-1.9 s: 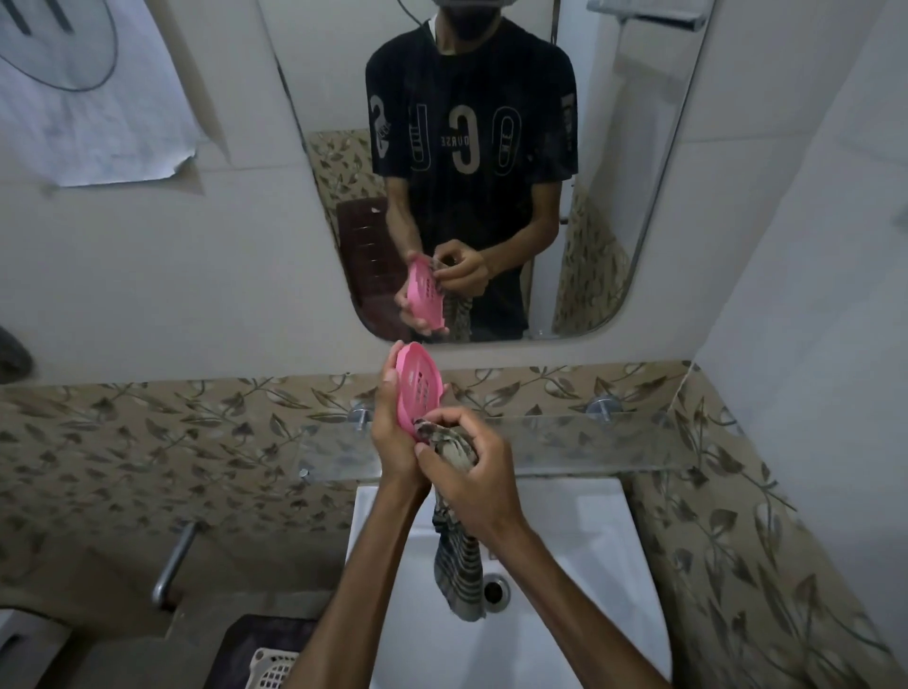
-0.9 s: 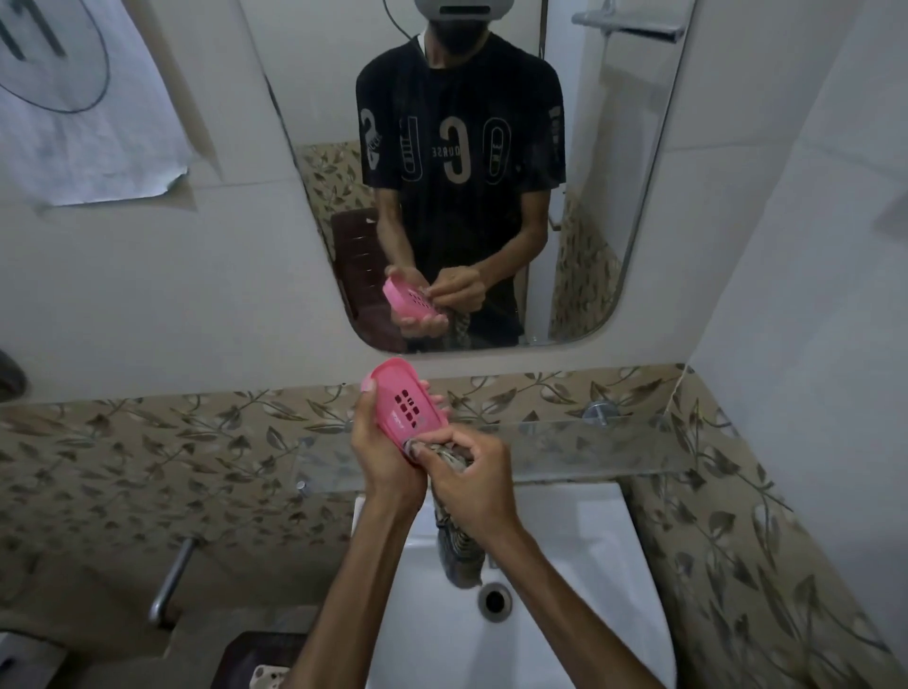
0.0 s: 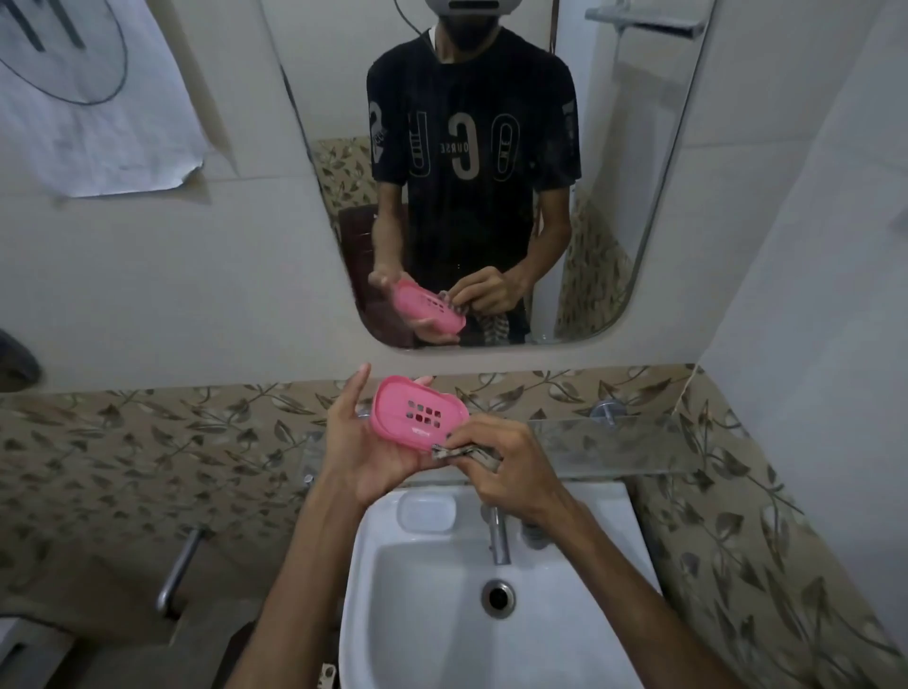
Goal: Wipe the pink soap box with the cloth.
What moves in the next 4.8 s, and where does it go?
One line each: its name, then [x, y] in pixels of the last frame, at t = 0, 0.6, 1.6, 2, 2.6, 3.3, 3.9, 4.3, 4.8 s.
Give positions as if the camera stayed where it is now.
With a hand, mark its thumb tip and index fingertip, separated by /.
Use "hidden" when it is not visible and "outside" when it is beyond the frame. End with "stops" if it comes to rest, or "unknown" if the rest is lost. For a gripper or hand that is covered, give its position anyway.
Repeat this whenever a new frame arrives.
pink slotted soap box: [418, 415] [424, 426] [429, 422] [429, 412] [423, 429] [434, 439] [420, 455] [440, 456] [462, 446]
striped checkered cloth: [472, 457] [468, 517] [492, 549] [453, 535] [475, 524] [489, 551] [470, 540] [495, 528] [501, 536]
left hand: [378, 365]/[438, 384] [399, 408]/[437, 389] [396, 402]/[430, 385] [394, 400]/[433, 380] [401, 404]/[439, 383] [398, 417]/[431, 391] [395, 421]/[426, 418] [444, 432]/[437, 407] [495, 462]/[464, 404]
right hand: [456, 455]/[448, 439] [440, 438]/[446, 430] [439, 434]/[442, 430] [414, 429]/[418, 426] [413, 415]/[416, 408] [461, 427]/[468, 433] [446, 447]/[450, 448] [479, 440]/[481, 441] [475, 436]/[474, 441]

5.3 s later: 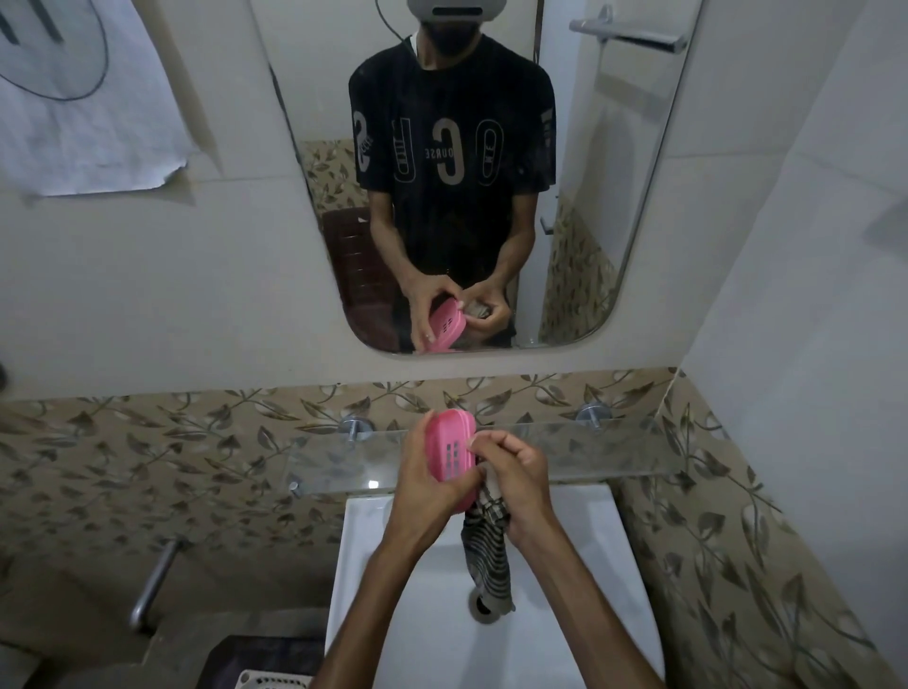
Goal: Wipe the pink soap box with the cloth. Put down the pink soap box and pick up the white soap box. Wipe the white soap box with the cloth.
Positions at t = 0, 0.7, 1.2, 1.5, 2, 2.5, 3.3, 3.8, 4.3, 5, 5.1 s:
pink slotted soap box: [451, 450] [449, 460] [414, 534] [396, 568] [349, 544] [361, 527] [333, 494] [353, 491] [359, 520] stops
white soap box: [425, 518] [425, 518] [425, 518] [425, 518] [425, 518] [425, 518] [425, 518] [425, 518] [446, 521] [435, 523] [428, 517]
striped checkered cloth: [487, 537] [488, 511] [505, 511] [502, 533] [506, 548] [517, 560] [512, 571] [524, 575] [533, 582] [469, 554] [464, 548]
left hand: [485, 470]/[447, 409] [469, 484]/[451, 423] [446, 560]/[412, 485] [425, 608]/[394, 536] [365, 584]/[363, 524] [385, 565]/[403, 512] [343, 547]/[345, 503] [375, 546]/[369, 492] [426, 534]/[430, 488] [460, 540]/[419, 489] [461, 536]/[414, 482]
right hand: [465, 447]/[466, 448] [471, 431]/[469, 412] [493, 429]/[502, 415] [492, 471]/[500, 437] [513, 513]/[524, 480] [528, 529]/[541, 496] [530, 547]/[540, 514] [534, 552]/[544, 518] [544, 558]/[554, 524] [470, 521]/[468, 497] [460, 516]/[457, 493]

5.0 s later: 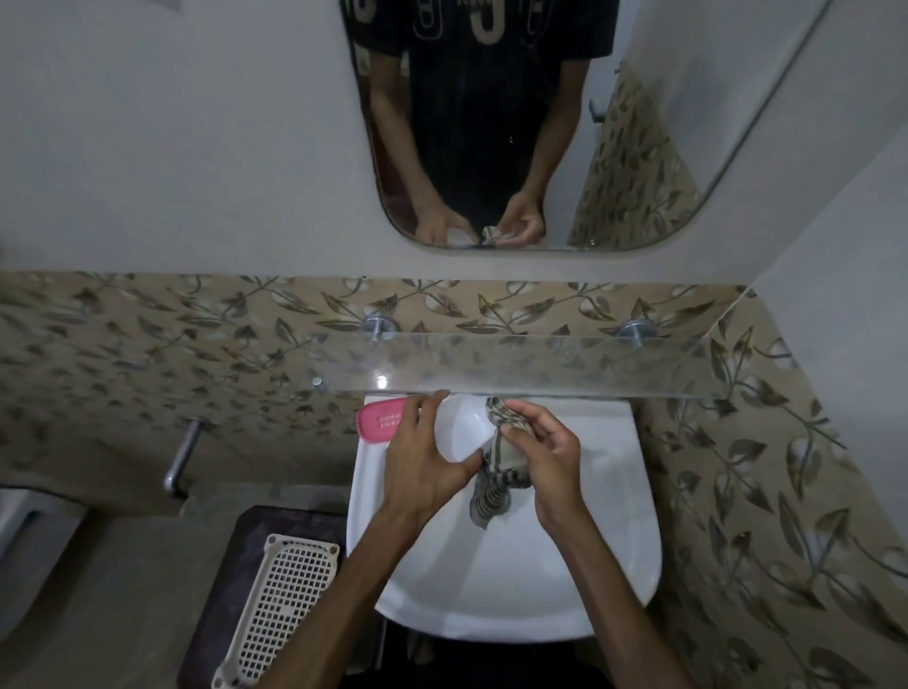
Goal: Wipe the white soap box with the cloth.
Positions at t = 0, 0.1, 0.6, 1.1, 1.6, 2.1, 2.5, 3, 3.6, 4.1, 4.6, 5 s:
white soap box: [461, 428] [456, 424] [456, 390] [455, 383] [482, 373] [504, 339] [509, 287] [502, 249] [493, 239] [482, 241] [473, 237] [489, 240]
striped checkered cloth: [499, 462] [496, 456] [470, 477] [476, 404] [496, 373] [534, 433] [533, 422] [501, 420] [507, 389] [519, 424] [481, 357] [483, 393]
left hand: [491, 448]/[448, 395] [494, 444]/[446, 388] [428, 357]/[457, 347] [443, 351]/[471, 356] [490, 351]/[497, 329] [500, 335]/[503, 284] [507, 292]/[509, 230] [502, 267]/[498, 200] [492, 232]/[476, 190] [473, 210]/[494, 213] [479, 237]/[481, 224] [452, 200]/[483, 197]
right hand: [502, 430]/[503, 407] [493, 424]/[492, 403] [461, 404]/[458, 383] [461, 401]/[434, 391] [492, 375]/[479, 353] [502, 343]/[496, 331] [493, 316]/[490, 305] [475, 310]/[467, 297] [471, 303]/[467, 309] [474, 312]/[460, 312] [472, 282]/[444, 293] [459, 296]/[457, 285]

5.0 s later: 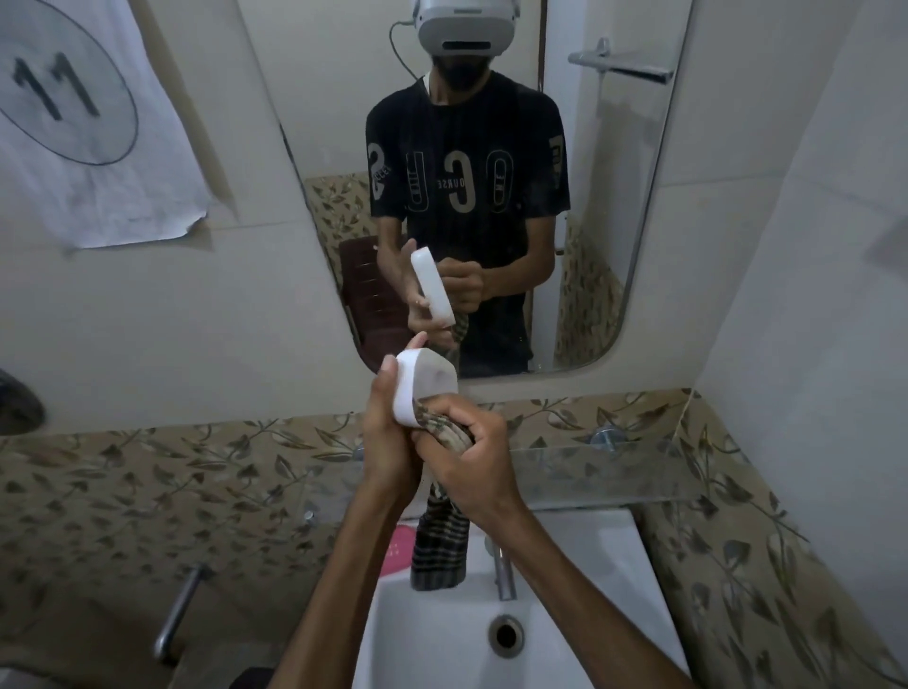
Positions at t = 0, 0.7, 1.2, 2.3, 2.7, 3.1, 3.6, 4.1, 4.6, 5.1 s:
white soap box: [426, 386] [422, 391] [416, 386] [425, 417] [419, 421] [422, 422] [411, 421] [417, 399] [401, 406] [457, 410]
striped checkered cloth: [441, 514] [440, 548] [451, 531] [457, 539] [462, 522] [480, 550] [471, 503] [465, 505] [472, 495] [490, 480]
left hand: [399, 357]/[432, 346] [423, 385]/[432, 364] [430, 386]/[409, 345] [415, 396]/[448, 389] [411, 397]/[444, 380] [408, 400]/[442, 380] [396, 398]/[434, 372] [403, 378]/[436, 363] [365, 381]/[414, 385] [454, 409]/[471, 401]
right hand: [416, 429]/[412, 420] [427, 435]/[412, 429] [426, 426]/[406, 411] [416, 443]/[405, 439] [415, 420]/[407, 403] [411, 439]/[401, 427] [442, 399]/[422, 383] [420, 414]/[414, 403] [458, 393]/[459, 388] [490, 377]/[495, 366]

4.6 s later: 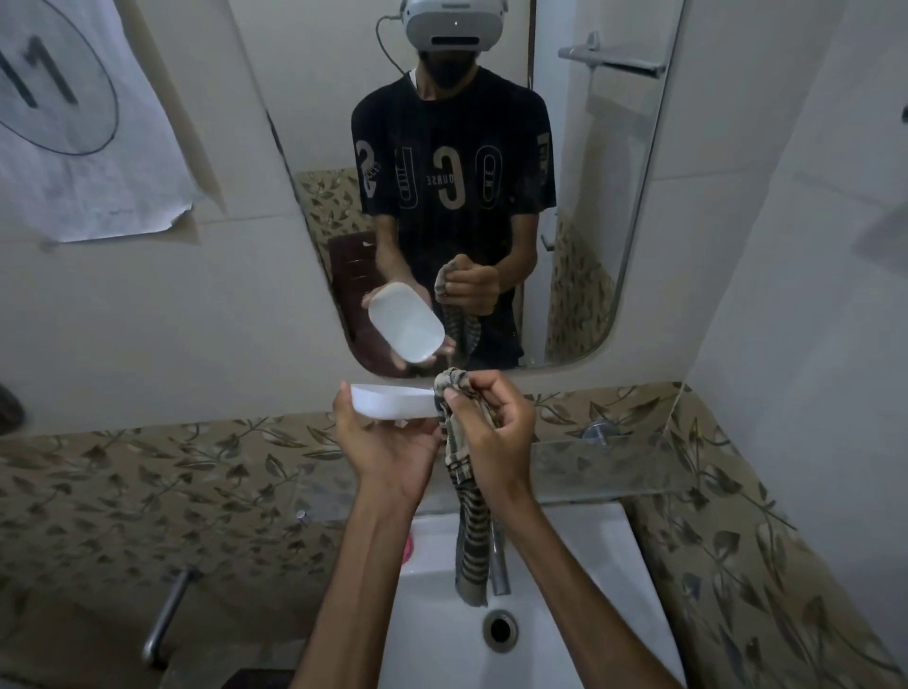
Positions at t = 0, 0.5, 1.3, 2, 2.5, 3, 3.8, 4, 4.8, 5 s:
white soap box: [394, 402] [451, 406] [448, 402] [447, 426] [460, 431] [472, 433] [466, 408] [464, 409] [447, 358] [459, 358]
striped checkered cloth: [467, 490] [485, 475] [499, 530] [483, 506] [488, 499] [507, 484] [508, 492] [509, 487] [490, 458] [501, 455]
left hand: [358, 378]/[408, 381] [449, 404]/[465, 396] [460, 422]/[470, 431] [456, 465]/[477, 441] [467, 475]/[474, 438] [487, 471]/[505, 436] [482, 427]/[499, 382] [479, 432]/[500, 383] [471, 366]/[476, 356] [471, 381]/[479, 356]
right hand: [452, 388]/[453, 384] [484, 372]/[489, 361] [461, 415]/[457, 399] [468, 403]/[466, 411] [480, 377]/[478, 387] [489, 384]/[487, 395] [483, 367]/[483, 377] [477, 366]/[476, 377] [448, 319]/[448, 329] [469, 318]/[463, 327]

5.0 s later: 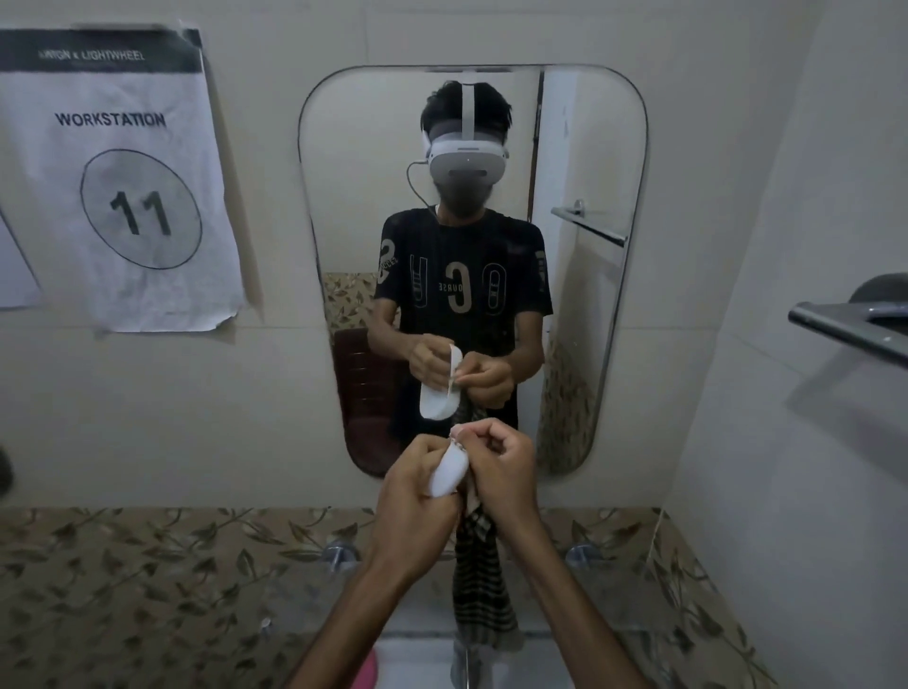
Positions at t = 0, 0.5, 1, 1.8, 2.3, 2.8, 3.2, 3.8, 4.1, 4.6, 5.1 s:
white soap box: [448, 469] [435, 478] [432, 501] [425, 504] [430, 502] [423, 498] [413, 486] [425, 496] [431, 518] [419, 508] [406, 524]
striped checkered cloth: [481, 571] [463, 569] [459, 591] [475, 592] [473, 606] [457, 599] [456, 596] [463, 589] [463, 583] [461, 587] [464, 612]
left hand: [458, 492]/[467, 469] [444, 506]/[468, 466] [444, 540]/[453, 525] [444, 535]/[452, 526] [444, 537]/[462, 493] [445, 519]/[441, 475] [413, 445]/[424, 452] [407, 453]/[437, 464] [404, 460]/[429, 492] [389, 452]/[415, 475] [397, 492]/[437, 499]
right hand: [460, 430]/[455, 438] [442, 437]/[439, 452] [447, 448]/[443, 458] [429, 466]/[430, 475] [440, 456]/[438, 467] [451, 449]/[447, 469] [445, 449]/[446, 471] [436, 424]/[439, 453] [438, 440]/[450, 469] [443, 450]/[456, 498] [418, 483]/[422, 517]

